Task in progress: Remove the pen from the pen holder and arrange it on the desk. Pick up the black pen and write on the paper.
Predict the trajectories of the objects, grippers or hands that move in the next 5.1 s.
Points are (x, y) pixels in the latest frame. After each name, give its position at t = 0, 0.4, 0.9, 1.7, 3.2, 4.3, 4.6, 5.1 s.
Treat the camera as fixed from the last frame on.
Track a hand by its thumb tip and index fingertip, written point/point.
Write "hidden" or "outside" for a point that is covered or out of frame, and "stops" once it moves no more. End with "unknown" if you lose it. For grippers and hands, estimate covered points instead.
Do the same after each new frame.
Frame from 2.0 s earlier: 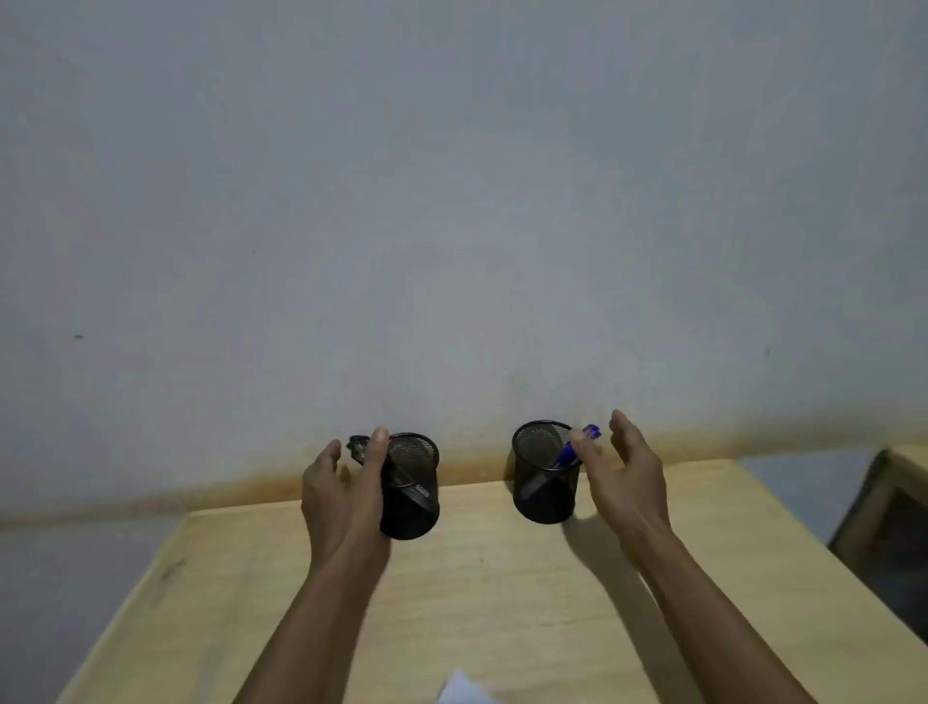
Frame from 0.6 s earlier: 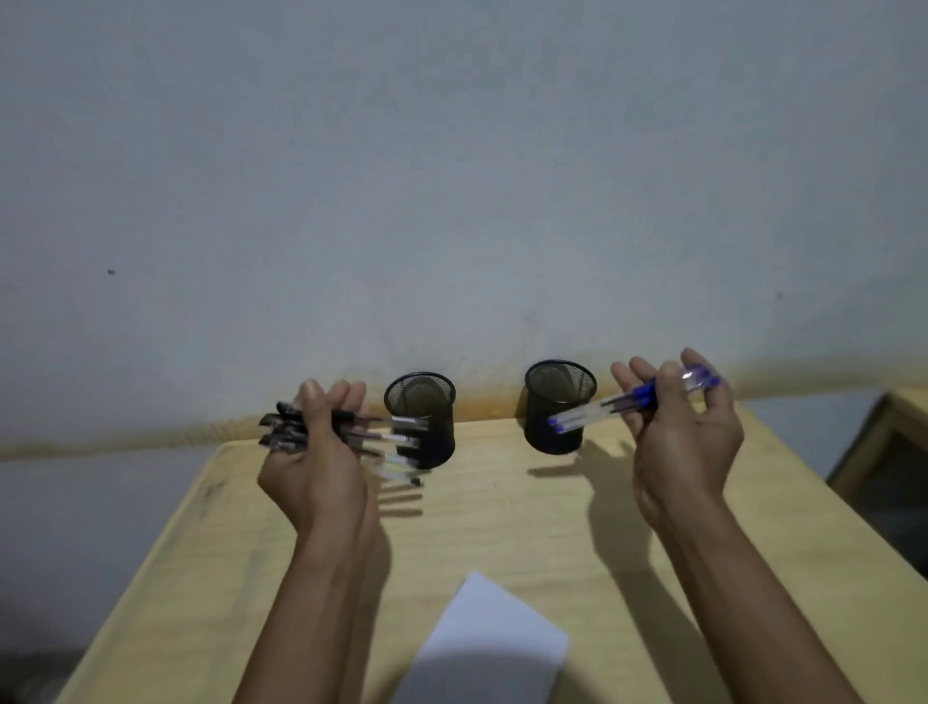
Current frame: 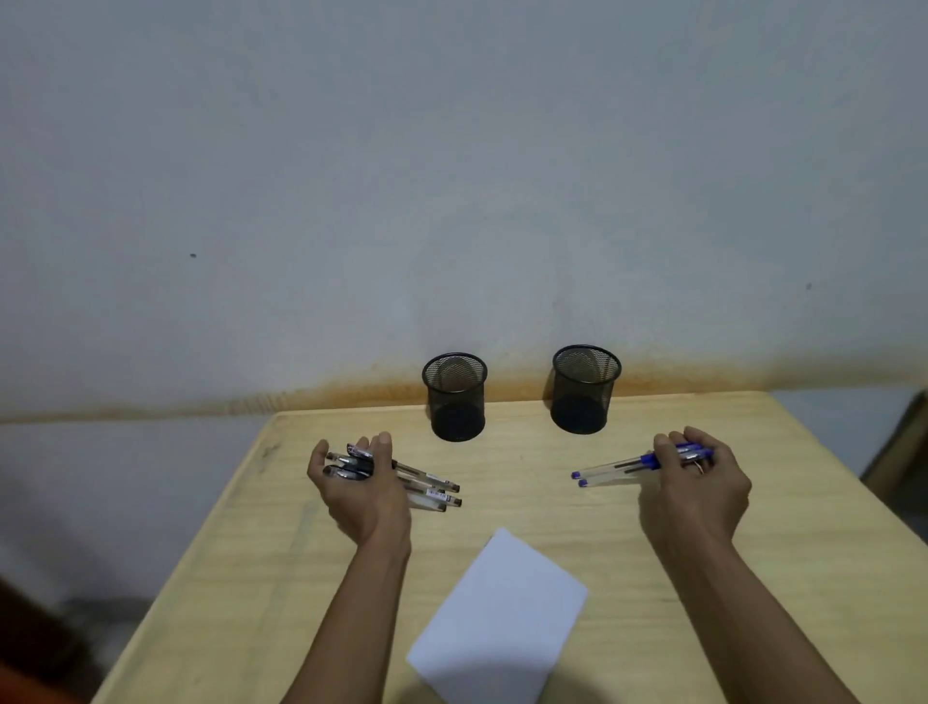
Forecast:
pair of blue pens: (642, 464) (636, 474) (620, 486) stops
black pen: hidden hidden hidden (437, 512) (414, 524) (669, 436) (578, 523) (567, 570)
clear pen cap with black clip: hidden hidden hidden hidden (391, 519) (367, 514) (365, 536) (378, 530)
left hand: (385, 432)/(334, 439) (377, 453)/(335, 449) (384, 450)/(341, 458) (379, 451)/(343, 453) (354, 542)/(311, 520) (365, 527)/(367, 519) (363, 540)/(358, 543) (403, 584)/(381, 531)
right hand: (667, 435)/(683, 429) (664, 445)/(678, 445) (659, 450)/(684, 442) (646, 449)/(672, 430) (424, 510)/(436, 505) (655, 422)/(642, 438) (536, 526)/(552, 528) (508, 577)/(515, 571)

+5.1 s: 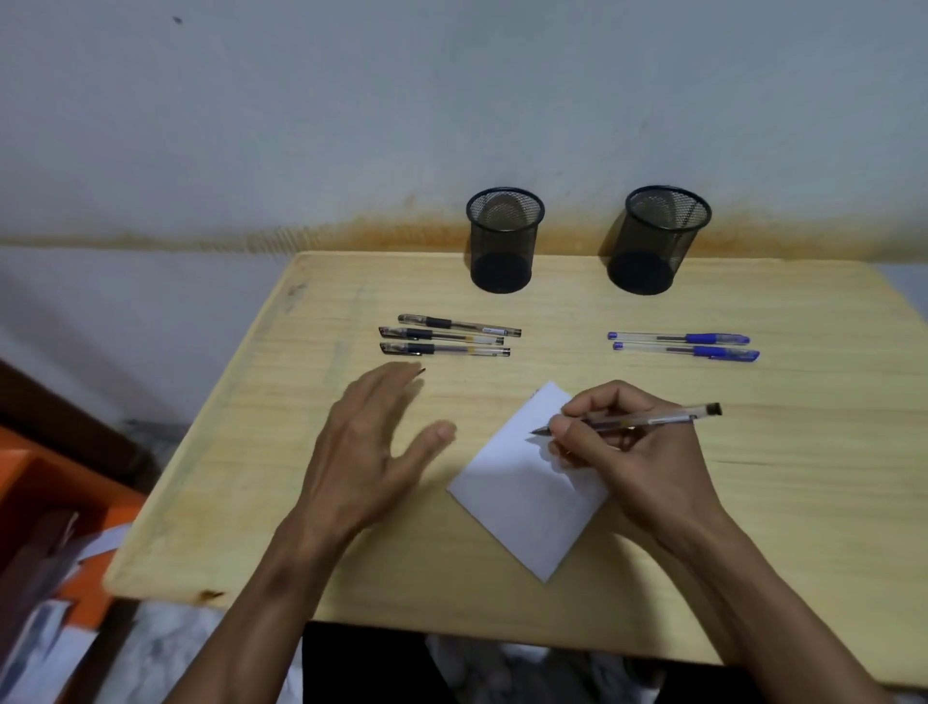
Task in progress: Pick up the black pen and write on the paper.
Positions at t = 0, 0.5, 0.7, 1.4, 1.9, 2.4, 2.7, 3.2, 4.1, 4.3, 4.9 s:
black pen: (628, 421) (557, 450) (543, 454) (531, 453) (531, 455) (531, 452) (539, 451) (541, 452) (638, 432) (662, 442) (646, 446)
left hand: (445, 422)/(420, 371) (485, 513)/(489, 442) (482, 509)/(490, 439) (477, 513)/(488, 429) (479, 513)/(490, 432) (480, 512)/(490, 432) (478, 513)/(489, 432) (478, 512)/(489, 433) (479, 500)/(475, 423) (409, 388)/(395, 364) (392, 385)/(389, 381)
right hand: (560, 423)/(569, 418) (489, 482)/(489, 465) (466, 487)/(480, 475) (464, 481)/(483, 478) (460, 486)/(485, 484) (461, 483)/(498, 479) (471, 478)/(498, 473) (475, 479)/(501, 475) (548, 436)/(573, 437) (568, 437)/(589, 429) (583, 447)/(591, 435)

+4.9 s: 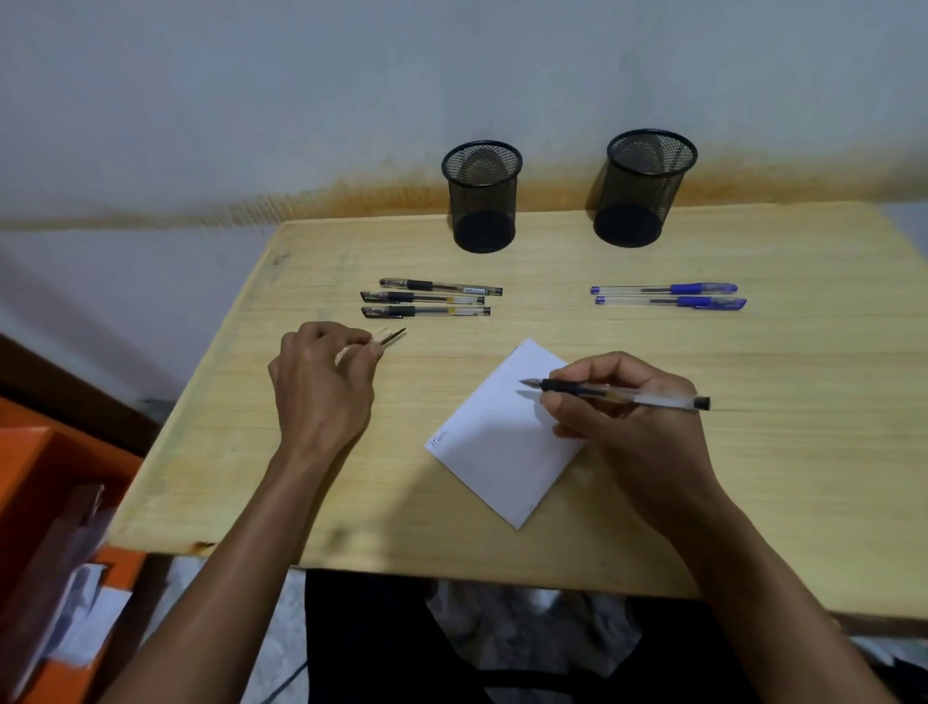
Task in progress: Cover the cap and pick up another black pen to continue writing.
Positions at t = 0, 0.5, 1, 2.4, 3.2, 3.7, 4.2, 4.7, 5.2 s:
black pen: (616, 393) (612, 333) (591, 339) (538, 297) stops
black pen: (426, 311) (426, 311) (426, 311) (426, 311) (452, 335) (535, 321) (597, 350) (556, 389) (532, 404)
clear pen cap with black clip: (386, 338) (489, 346) (489, 352) hidden hidden hidden hidden hidden hidden
clear pen cap with black clip: hidden hidden hidden (372, 311) (395, 342) (460, 345) (386, 338) (375, 345) (375, 345)
left hand: (373, 347)/(370, 343) (465, 353)/(472, 339) (486, 352)/(496, 344) (413, 355)/(383, 327) (405, 356)/(395, 325) (453, 348)/(456, 338) (380, 346)/(380, 338) (442, 447)/(436, 391) (446, 451)/(456, 402)
right hand: (553, 397)/(561, 384) (562, 330)/(565, 328) (541, 340)/(544, 342) (508, 284)/(523, 285) (465, 326)/(473, 328) (525, 315)/(521, 320) (535, 356)/(546, 354) (480, 419)/(483, 405) (459, 422)/(473, 418)

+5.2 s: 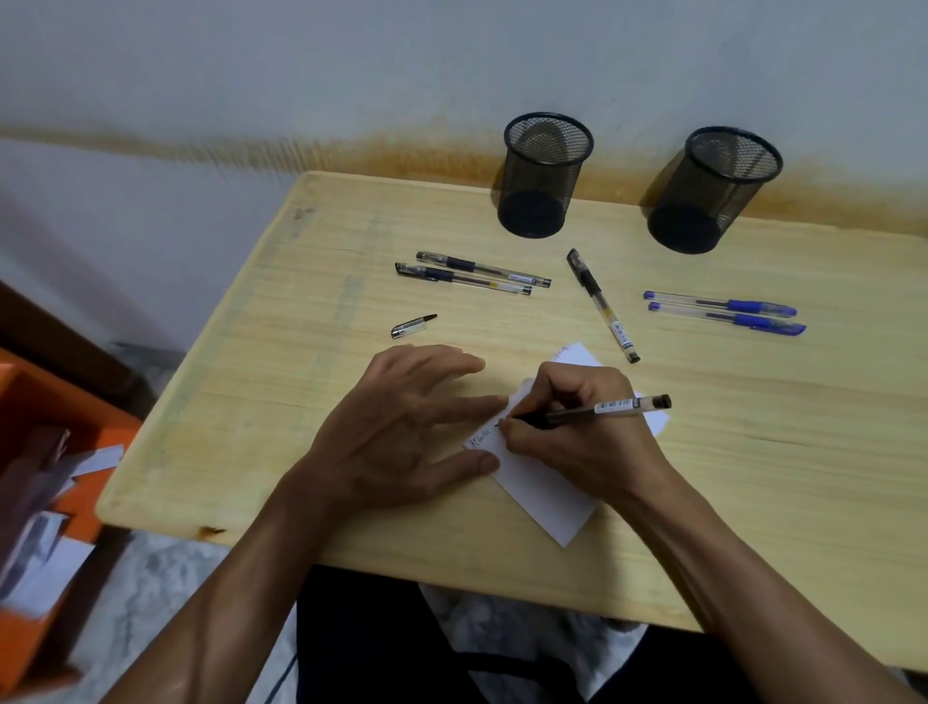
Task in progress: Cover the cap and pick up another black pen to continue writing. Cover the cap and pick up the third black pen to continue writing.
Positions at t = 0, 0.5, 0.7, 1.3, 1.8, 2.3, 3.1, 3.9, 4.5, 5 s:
black pen: (586, 412) (578, 409) (586, 407) (593, 406) (595, 402) (655, 367) (774, 404) (758, 377) (671, 357) (683, 295)
clear pen cap with black clip: (413, 325) (413, 325) (413, 325) (413, 325) (413, 325) (413, 325) (482, 322) (594, 371) (565, 324) (647, 250)
left hand: (491, 453)/(501, 399) (487, 453)/(496, 398) (489, 452)/(496, 400) (491, 451)/(498, 399) (492, 452)/(499, 399) (495, 449)/(490, 392) (471, 327)/(478, 326) (575, 368)/(598, 353) (558, 315)/(568, 305) (455, 349)/(422, 318)
right hand: (509, 424)/(524, 421) (500, 422)/(516, 419) (509, 419)/(528, 417) (513, 417)/(531, 418) (524, 403)/(539, 412) (563, 373)/(578, 369) (671, 397)/(692, 381) (661, 370)/(666, 362) (658, 359)/(661, 351) (679, 306)/(682, 320)

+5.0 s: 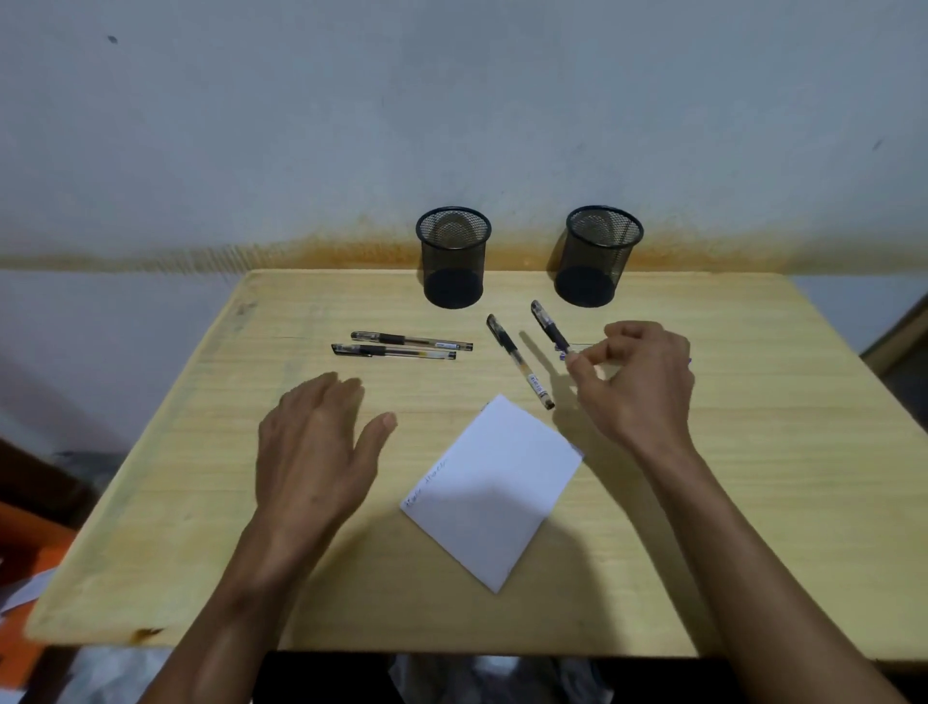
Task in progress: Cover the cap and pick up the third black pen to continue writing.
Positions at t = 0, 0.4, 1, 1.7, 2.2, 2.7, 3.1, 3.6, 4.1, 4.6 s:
black pen: (566, 348) (531, 343) (534, 349) (538, 356) stops
black pen: (394, 351) (394, 351) (394, 351) (387, 355) (508, 393) (680, 324) (583, 424) (515, 429) stops
clear pen cap with black clip: (539, 312) (511, 319) hidden hidden hidden hidden hidden hidden hidden hidden
clear pen cap with black clip: hidden hidden (343, 348) (343, 353) (439, 412) (365, 386) (357, 390) (345, 396) stops
left hand: (386, 418)/(355, 392) (381, 419)/(344, 390) (383, 416)/(345, 386) (381, 415)/(341, 384) (435, 416)/(438, 400) (358, 393)/(364, 383) (347, 401)/(347, 399) (431, 489)/(428, 454) (431, 494)/(434, 465) (432, 494)/(437, 466)
right hand: (573, 356)/(578, 367) (543, 350)/(552, 361) (471, 336)/(483, 336) (415, 349)/(429, 349) (531, 385)/(535, 379) (647, 308)/(634, 316) (510, 429)/(516, 423) (460, 452)/(477, 449) (464, 452)/(492, 453) (469, 446)/(495, 447)

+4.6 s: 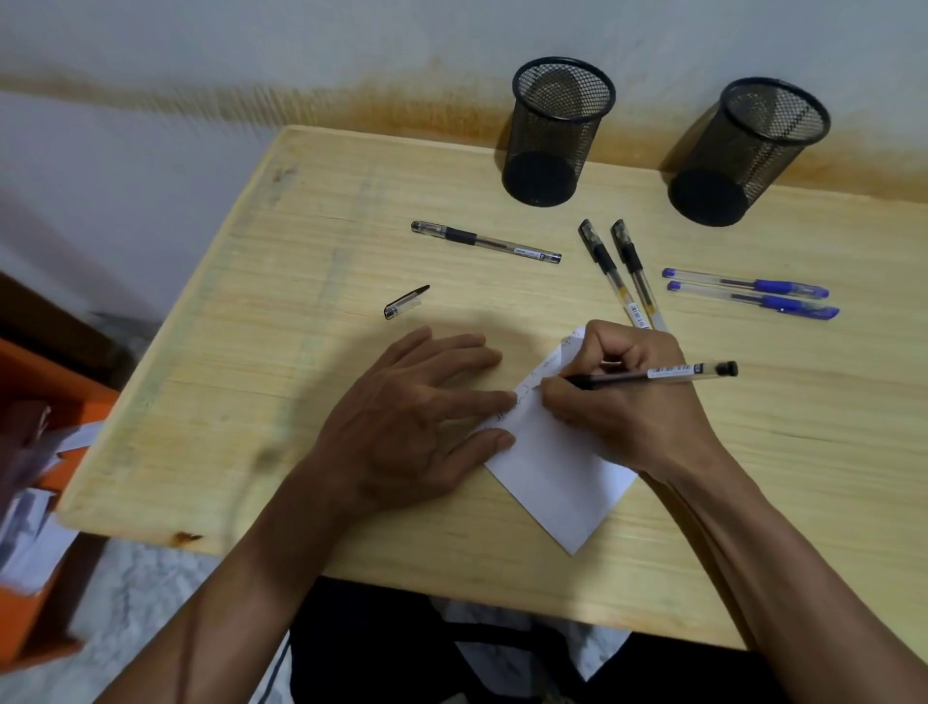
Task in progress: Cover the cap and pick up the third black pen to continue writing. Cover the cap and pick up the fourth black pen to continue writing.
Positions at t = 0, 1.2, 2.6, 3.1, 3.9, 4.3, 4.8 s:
black pen: (638, 377) (648, 364) (854, 405) (751, 392) (729, 322) (686, 296) hidden
clear pen cap with black clip: (406, 302) (406, 302) (571, 330) (599, 374) (647, 268) (663, 257) hidden
left hand: (504, 433)/(509, 400) (508, 433)/(515, 398) (540, 339)/(554, 330) (576, 370)/(603, 366) (553, 314)/(532, 265) (458, 328)/(421, 298) (461, 326)/(421, 280)
right hand: (552, 383)/(584, 390) (563, 370)/(588, 382) (774, 376)/(771, 359) (687, 384)/(686, 382) (727, 328)/(723, 331) (705, 300)/(706, 311) (633, 234)/(645, 250)

